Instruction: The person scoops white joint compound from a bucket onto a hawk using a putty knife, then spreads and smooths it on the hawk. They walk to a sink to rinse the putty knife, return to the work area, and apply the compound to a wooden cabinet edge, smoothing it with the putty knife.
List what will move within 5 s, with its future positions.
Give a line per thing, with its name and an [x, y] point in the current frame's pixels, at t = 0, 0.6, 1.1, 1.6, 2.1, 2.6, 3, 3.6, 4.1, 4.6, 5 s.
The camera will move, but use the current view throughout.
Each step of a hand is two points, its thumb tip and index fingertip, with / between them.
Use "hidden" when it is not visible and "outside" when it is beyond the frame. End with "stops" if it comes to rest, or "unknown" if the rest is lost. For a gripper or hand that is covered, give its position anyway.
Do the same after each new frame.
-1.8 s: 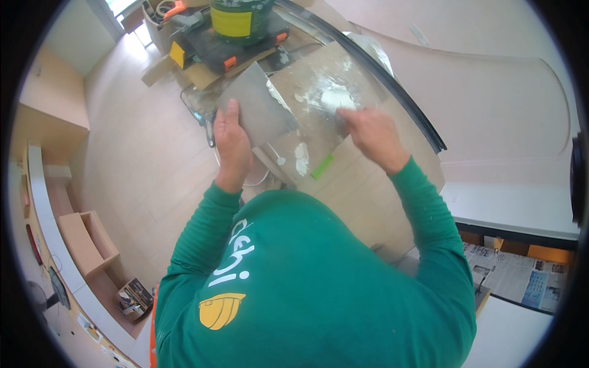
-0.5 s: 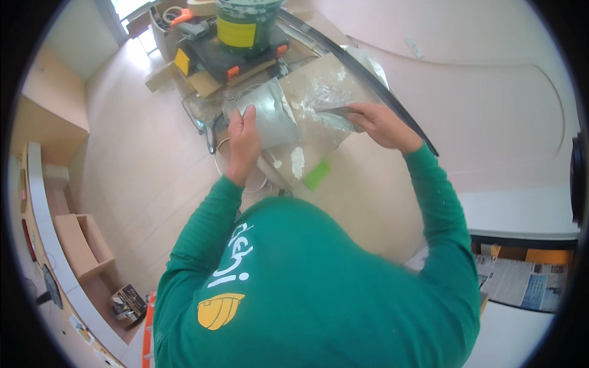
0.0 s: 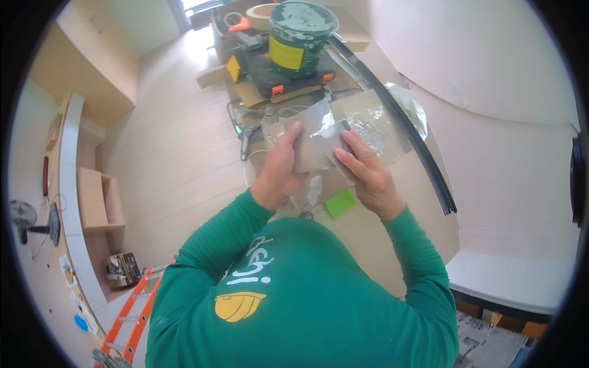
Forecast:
wide steel scraper plate (hawk): [308, 135] [228, 131] [119, 174] [102, 164] [91, 125] [94, 96] [109, 111] [117, 110] [116, 112] [119, 109] [121, 113]
steel putty knife blade: [335, 147] [311, 119] [171, 179] [150, 143] [120, 109] [97, 104] [114, 118] [126, 115] [126, 112] [127, 109] [128, 114]
left hand: [298, 124]/[315, 124] [206, 129]/[218, 118] [110, 176]/[117, 164] [92, 164]/[100, 157] [85, 133]/[90, 126] [90, 106]/[96, 100] [119, 155]/[115, 163] [113, 152]/[110, 159] [110, 113]/[106, 110] [113, 113]/[113, 108] [112, 123]/[113, 120]
right hand: [354, 168]/[335, 152] [321, 135]/[318, 121] [167, 162]/[176, 160] [147, 130]/[150, 136] [111, 104]/[112, 111] [94, 101]/[97, 106] [110, 115]/[112, 120] [119, 113]/[121, 118] [119, 112]/[122, 117] [121, 108]/[123, 113] [124, 113]/[125, 117]

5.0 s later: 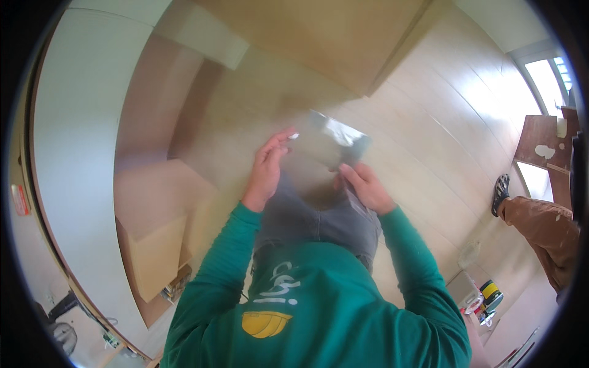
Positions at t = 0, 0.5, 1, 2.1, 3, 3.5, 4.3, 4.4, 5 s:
wide steel scraper plate (hawk): [333, 143] [301, 153] [303, 159] [301, 160] [304, 155] [309, 143] [309, 141] [310, 142] [313, 147]
steel putty knife blade: [354, 198] [319, 200] [317, 194] [318, 197] [316, 199] [310, 187] [314, 185] stops
left hand: [283, 147]/[293, 132] [265, 82]/[264, 72] [270, 51]/[261, 44] [280, 65]/[276, 62] [284, 86]/[281, 72] [290, 148]/[286, 132] [291, 147]/[292, 134] [279, 130]/[278, 118] [248, 58]/[239, 53]
right hand: [344, 166]/[336, 177] [305, 168]/[301, 185] [306, 171]/[301, 185] [306, 173]/[301, 188] [308, 170]/[302, 180] [306, 159]/[302, 166] [308, 157]/[302, 166] [310, 157]/[304, 164] [313, 163]/[310, 168]

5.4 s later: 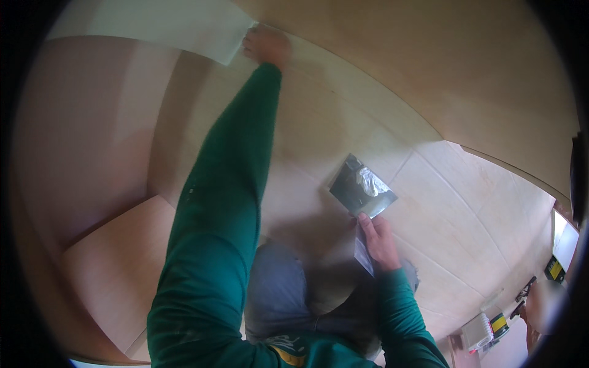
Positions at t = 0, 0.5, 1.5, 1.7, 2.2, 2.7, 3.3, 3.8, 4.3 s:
wide steel scraper plate (hawk): [363, 188] [364, 188] [363, 191] [364, 191] [365, 188] [365, 190] [364, 187] [343, 200] [343, 196]
steel putty knife blade: [364, 250] [367, 249] [367, 250] [367, 251] [369, 249] [369, 250] [369, 247] [374, 261] [372, 256]
left hand: [280, 32]/[262, 24] [286, 41]/[271, 29] [285, 38]/[258, 19] [290, 35]/[260, 17] [330, 55]/[302, 31] [290, 26]/[257, 12] [329, 87]/[304, 62] [311, 173]/[349, 151] [314, 173]/[334, 151]
right hand: [363, 215]/[354, 218] [365, 213]/[357, 216] [365, 214]/[364, 226] [366, 217]/[363, 225] [367, 213]/[361, 217] [367, 215]/[364, 221] [366, 211]/[358, 217] [355, 226]/[342, 231] [353, 220]/[342, 227]

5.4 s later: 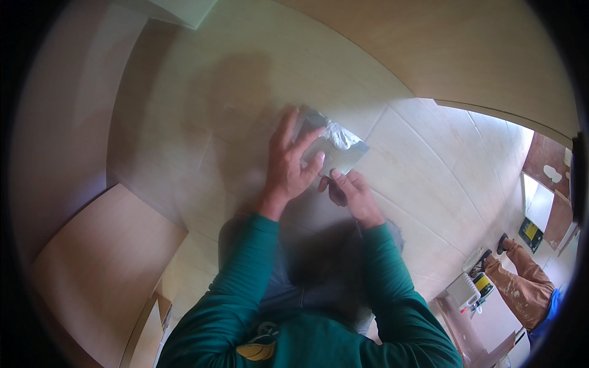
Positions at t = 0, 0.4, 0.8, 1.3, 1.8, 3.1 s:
steel putty knife blade: [339, 193] [344, 200] [350, 213] stops
left hand: [322, 153]/[321, 128] [279, 102]/[275, 80] [258, 10]/outside [270, 8]/outside [274, 14]/[256, 4] [269, 10]/outside

